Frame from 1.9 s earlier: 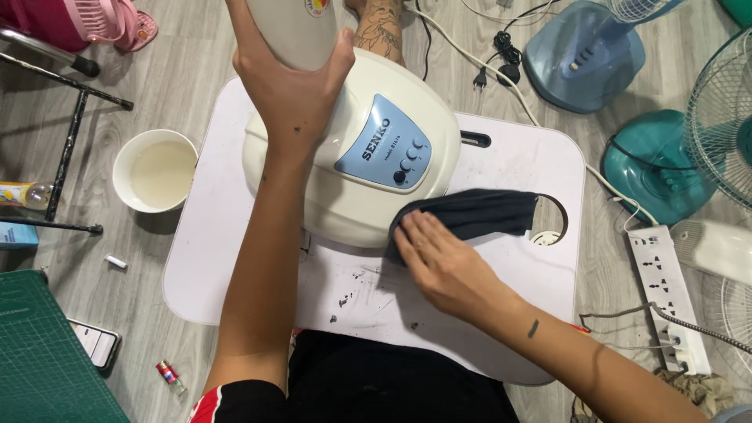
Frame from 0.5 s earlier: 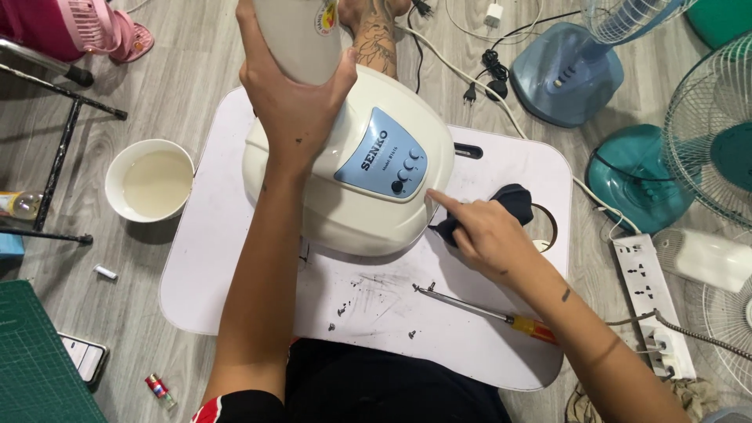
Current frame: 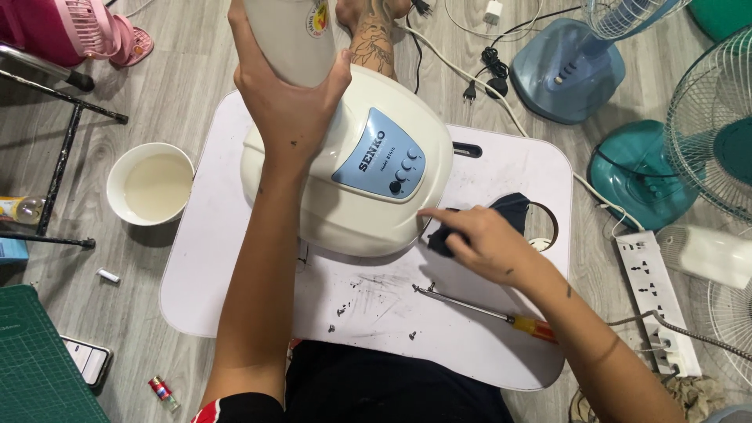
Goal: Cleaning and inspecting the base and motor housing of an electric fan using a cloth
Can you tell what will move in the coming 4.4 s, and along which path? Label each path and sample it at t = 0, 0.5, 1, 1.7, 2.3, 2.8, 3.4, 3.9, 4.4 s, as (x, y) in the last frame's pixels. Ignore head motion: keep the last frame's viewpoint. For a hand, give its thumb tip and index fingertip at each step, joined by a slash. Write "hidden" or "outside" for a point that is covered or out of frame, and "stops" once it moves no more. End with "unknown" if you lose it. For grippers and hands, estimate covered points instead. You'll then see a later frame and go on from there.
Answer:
white Senko fan base with column: (343, 150) (343, 152) (344, 150) (339, 138) (339, 138) (349, 139) (381, 148) (374, 153) (366, 148)
dark cleaning cloth: (493, 214) (470, 215) (500, 212) (485, 215) (563, 192) (666, 117) (547, 144) (474, 178) (463, 167)
left hand: (347, 51)/outside (347, 54)/outside (348, 53)/outside (421, 193)/(418, 178) (215, 100)/(237, 111) (341, 41)/outside (397, 62)/outside (433, 57)/outside (423, 47)/outside
right hand: (458, 236)/(422, 211) (450, 209)/(447, 194) (439, 223)/(423, 212) (491, 195)/(476, 189) (611, 139)/(616, 125) outside (584, 159)/(580, 119) (426, 228)/(405, 194) (381, 193)/(390, 147)

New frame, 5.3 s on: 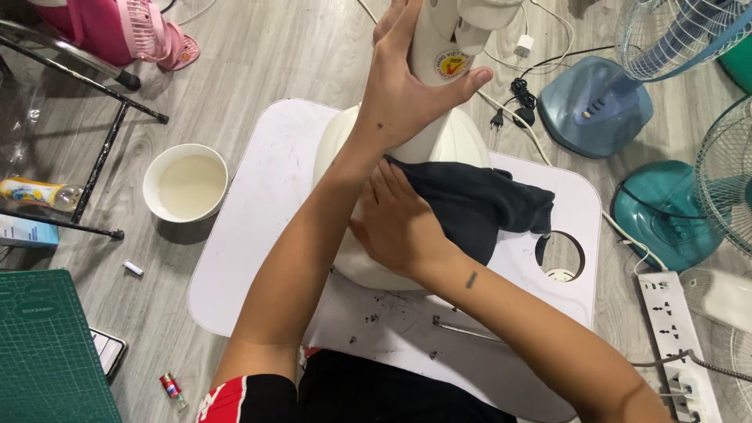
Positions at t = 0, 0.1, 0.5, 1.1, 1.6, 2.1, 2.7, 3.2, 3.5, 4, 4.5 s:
dark cleaning cloth: (472, 204) (472, 203) (477, 212) (472, 197) (495, 207) (467, 191) (474, 202) (494, 202) (470, 210) (475, 210) (484, 215)
left hand: (491, 79)/(459, 4) (489, 80)/(456, 4) (484, 79)/outside (485, 86)/(448, 3) (483, 86)/(454, 3) (485, 86)/(457, 5) (485, 93)/(459, 3) (479, 93)/outside (481, 82)/(456, 2) (482, 89)/outside (483, 88)/(456, 5)
right hand: (349, 221)/(366, 174) (339, 221)/(370, 170) (364, 256)/(394, 196) (352, 208)/(366, 158) (408, 238)/(427, 186) (332, 191)/(334, 179) (351, 208)/(362, 157) (444, 212)/(438, 184) (364, 226)/(362, 184) (368, 192)/(368, 165) (402, 189)/(399, 173)

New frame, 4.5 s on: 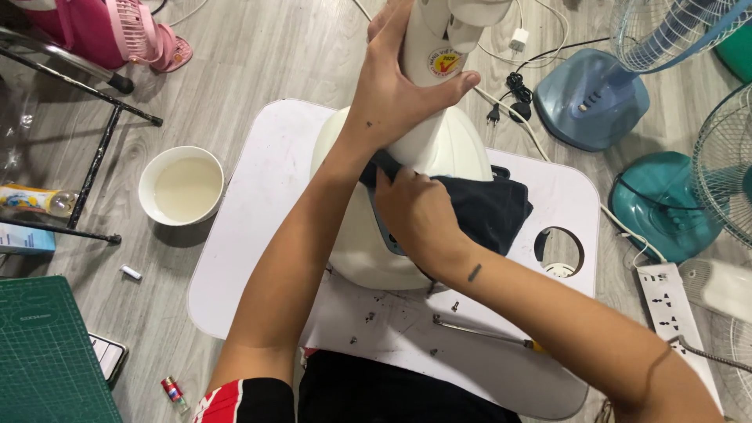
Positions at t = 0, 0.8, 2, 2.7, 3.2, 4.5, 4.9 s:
white Senko fan base with column: (409, 153) (417, 154) (453, 134) (453, 134) (453, 134) (402, 175) (393, 176)
dark cleaning cloth: (479, 211) (487, 210) (517, 229) (517, 226) (520, 213) (504, 229) (498, 230)
left hand: (476, 85)/(447, 2) (462, 80)/(452, 7) (484, 185)/(525, 178) (473, 184)/(481, 181) (472, 191)/(484, 180) (472, 122)/(440, 66) (474, 120)/(446, 70)
right hand: (398, 186)/(394, 171) (540, 195)/(512, 157) (508, 227)/(519, 188) (494, 203)/(495, 177) (493, 192)/(497, 167) (463, 159)/(456, 147) (453, 161)/(448, 153)

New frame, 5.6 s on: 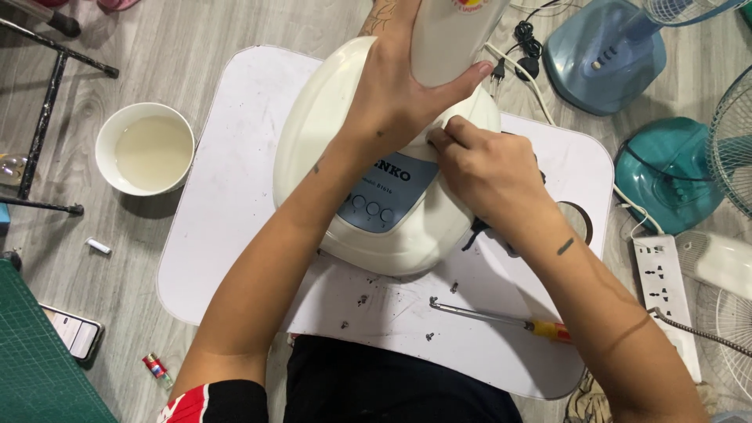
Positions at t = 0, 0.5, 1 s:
white Senko fan base with column: (390, 155) (418, 160) (419, 146)
dark cleaning cloth: (484, 226) (525, 203) (469, 148)
left hand: (488, 74)/outside (513, 65)/outside (507, 68)/outside
right hand: (445, 144)/(445, 135) (473, 120)/(467, 107) (455, 138)/(460, 136)

